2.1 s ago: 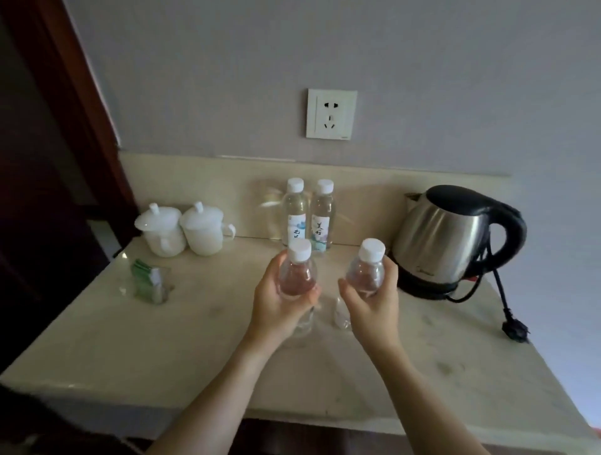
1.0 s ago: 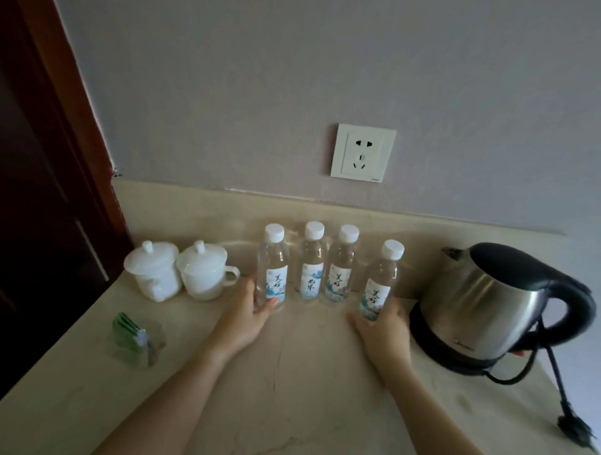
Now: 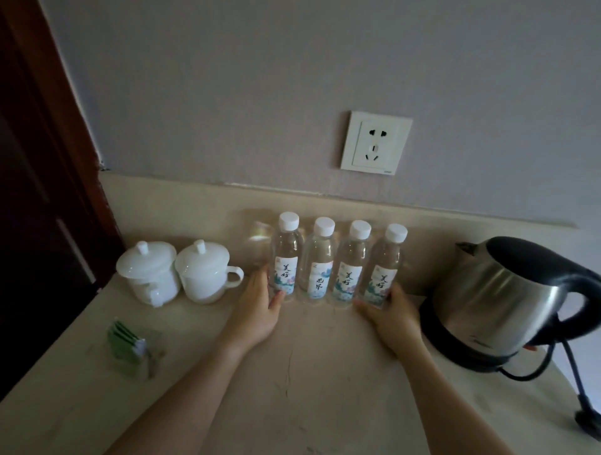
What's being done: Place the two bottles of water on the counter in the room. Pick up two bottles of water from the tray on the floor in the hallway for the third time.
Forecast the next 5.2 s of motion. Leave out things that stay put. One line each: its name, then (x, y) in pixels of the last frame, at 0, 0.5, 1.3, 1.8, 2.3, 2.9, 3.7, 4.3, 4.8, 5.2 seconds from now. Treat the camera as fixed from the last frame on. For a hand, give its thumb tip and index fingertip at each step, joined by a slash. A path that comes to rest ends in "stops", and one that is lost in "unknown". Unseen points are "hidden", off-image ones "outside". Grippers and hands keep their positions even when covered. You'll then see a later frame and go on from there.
left hand: (282, 291)/(275, 268) (200, 377)/(189, 352) unknown
right hand: (354, 303)/(372, 284) (289, 315)/(311, 298) unknown

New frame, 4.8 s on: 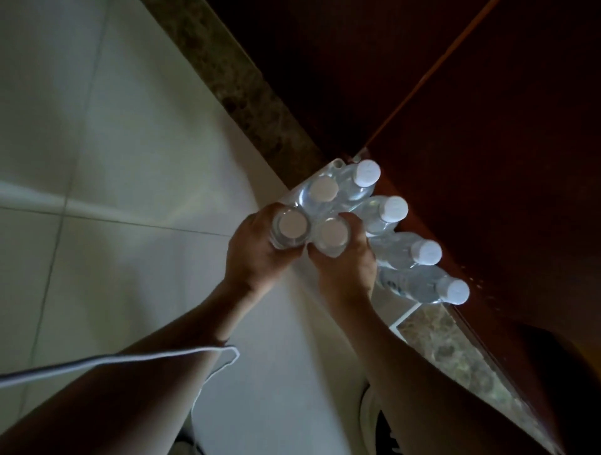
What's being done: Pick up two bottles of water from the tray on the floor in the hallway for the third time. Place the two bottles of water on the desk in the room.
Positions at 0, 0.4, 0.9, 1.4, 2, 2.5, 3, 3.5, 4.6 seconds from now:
clear water bottle with white cap: (290, 228) (283, 180) hidden hidden hidden hidden hidden hidden hidden
clear water bottle with white cap: (331, 236) (428, 161) hidden hidden hidden hidden hidden hidden hidden
left hand: (307, 247)/(290, 216) (349, 223)/(272, 127) unknown
right hand: (307, 244)/(336, 214) (340, 206)/(422, 115) unknown

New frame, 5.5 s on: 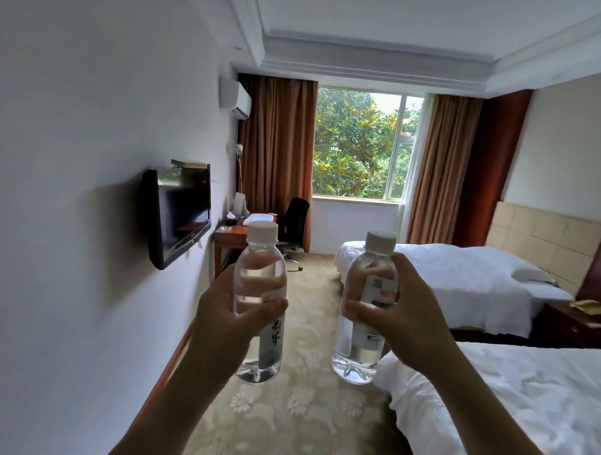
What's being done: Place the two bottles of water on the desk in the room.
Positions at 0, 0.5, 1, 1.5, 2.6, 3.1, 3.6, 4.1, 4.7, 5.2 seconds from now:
clear water bottle with white cap: (260, 304) (292, 219) (279, 192) (296, 190) (289, 177) (285, 175) (267, 176) (258, 182) (251, 211) (247, 222)
clear water bottle with white cap: (366, 309) (338, 219) (309, 192) (318, 190) (304, 177) (296, 175) (277, 175) (263, 182) (254, 207) (250, 216)
left hand: (286, 303)/(276, 264) (304, 218)/(300, 204) (286, 191)/(284, 182) (301, 189)/(299, 183) (293, 176)/(291, 173) (288, 175)/(285, 173) (270, 176)/(267, 174) (260, 183)/(256, 183) (254, 213)/(249, 211) (250, 224)/(243, 222)
right hand: (343, 307)/(365, 267) (327, 222)/(337, 206) (305, 194)/(311, 184) (314, 193)/(319, 184) (302, 180)/(305, 174) (293, 178)/(296, 173) (275, 178)/(276, 173) (262, 185)/(261, 180) (254, 209)/(250, 207) (249, 220)/(248, 214)

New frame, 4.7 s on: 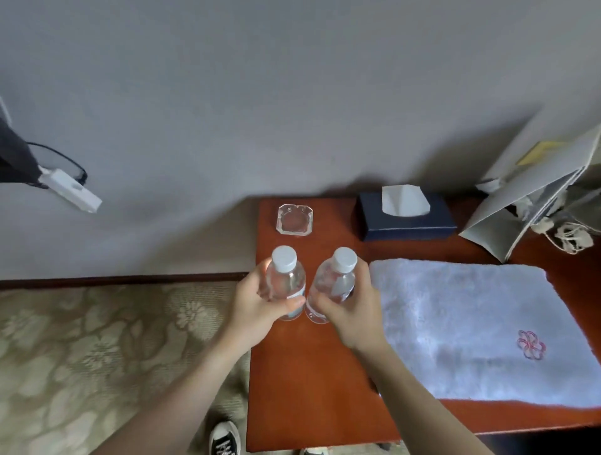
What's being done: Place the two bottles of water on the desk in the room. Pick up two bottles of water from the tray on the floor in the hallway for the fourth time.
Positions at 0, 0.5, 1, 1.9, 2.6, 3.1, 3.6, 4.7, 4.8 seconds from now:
clear water bottle with white cap: (285, 283) (286, 285) (287, 287) (292, 246) (291, 245) (293, 243) (293, 243) hidden hidden
clear water bottle with white cap: (332, 285) (318, 284) (318, 292) (322, 244) (319, 245) (318, 243) (318, 243) hidden hidden
left hand: (300, 305)/(289, 270) (294, 304)/(286, 271) (296, 307)/(284, 281) (297, 265)/(286, 248) (296, 262)/(286, 255) (297, 255)/(267, 231) (198, 92)/(186, 80) unknown
right hand: (313, 296)/(334, 262) (298, 294)/(319, 269) (305, 311)/(318, 287) (306, 262)/(323, 249) (303, 259)/(322, 255) (310, 263)/(340, 234) (341, 123)/(362, 72) unknown

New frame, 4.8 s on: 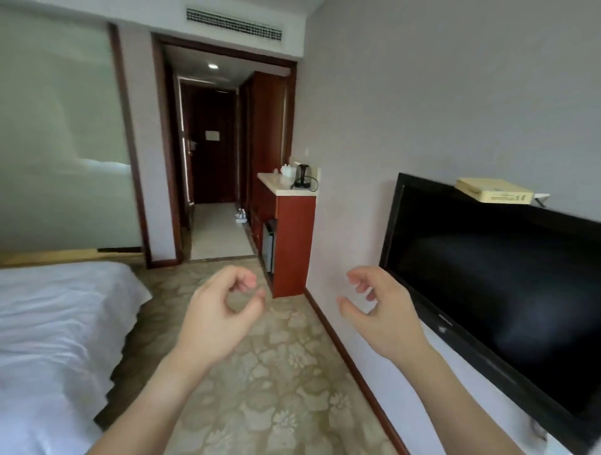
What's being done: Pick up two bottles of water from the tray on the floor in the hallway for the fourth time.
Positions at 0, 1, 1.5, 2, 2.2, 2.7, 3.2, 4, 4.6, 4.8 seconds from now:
left hand: (261, 294)/(257, 289) (172, 190)/(171, 187) (179, 167)/(178, 166) (211, 162)/(210, 161) (215, 156)/(214, 154) (213, 152)/(211, 150) (214, 148)/(213, 147) (213, 146)/(212, 145) stops
right hand: (338, 300)/(345, 279) (213, 193)/(216, 184) (210, 171)/(213, 165) (231, 165)/(233, 160) (232, 159)/(235, 154) (226, 153)/(227, 150) (226, 150)/(227, 146) (222, 147)/(224, 145) stops

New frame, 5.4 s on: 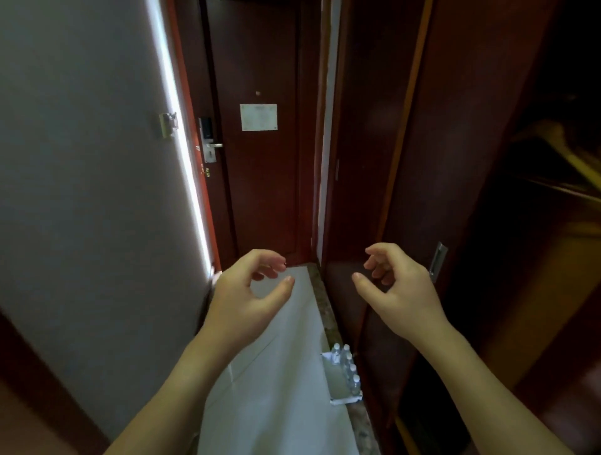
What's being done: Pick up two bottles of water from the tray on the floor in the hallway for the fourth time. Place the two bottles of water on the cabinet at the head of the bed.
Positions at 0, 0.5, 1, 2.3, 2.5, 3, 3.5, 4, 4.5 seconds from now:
clear water bottle with white cap: hidden (351, 369) (351, 369) (351, 369) (351, 372) (349, 345) (355, 237) (344, 156) (350, 145)
clear water bottle with white cap: hidden (354, 382) (354, 382) (354, 382) (355, 385) (358, 358) (370, 255) (373, 166) (380, 162)
left hand: (290, 278)/(288, 263) (310, 220)/(309, 213) (338, 226)/(339, 220) (347, 372)/(356, 366) (349, 377)/(357, 369) (347, 353)/(353, 344) (357, 248)/(360, 237) (352, 162)/(355, 150) (357, 151)/(369, 144)
right hand: (353, 277)/(362, 253) (334, 218)/(344, 208) (361, 224)/(369, 221) (347, 381)/(358, 379) (346, 384)/(356, 381) (349, 358)/(358, 354) (362, 259)/(369, 249) (369, 167)/(374, 155) (374, 161)/(385, 147)

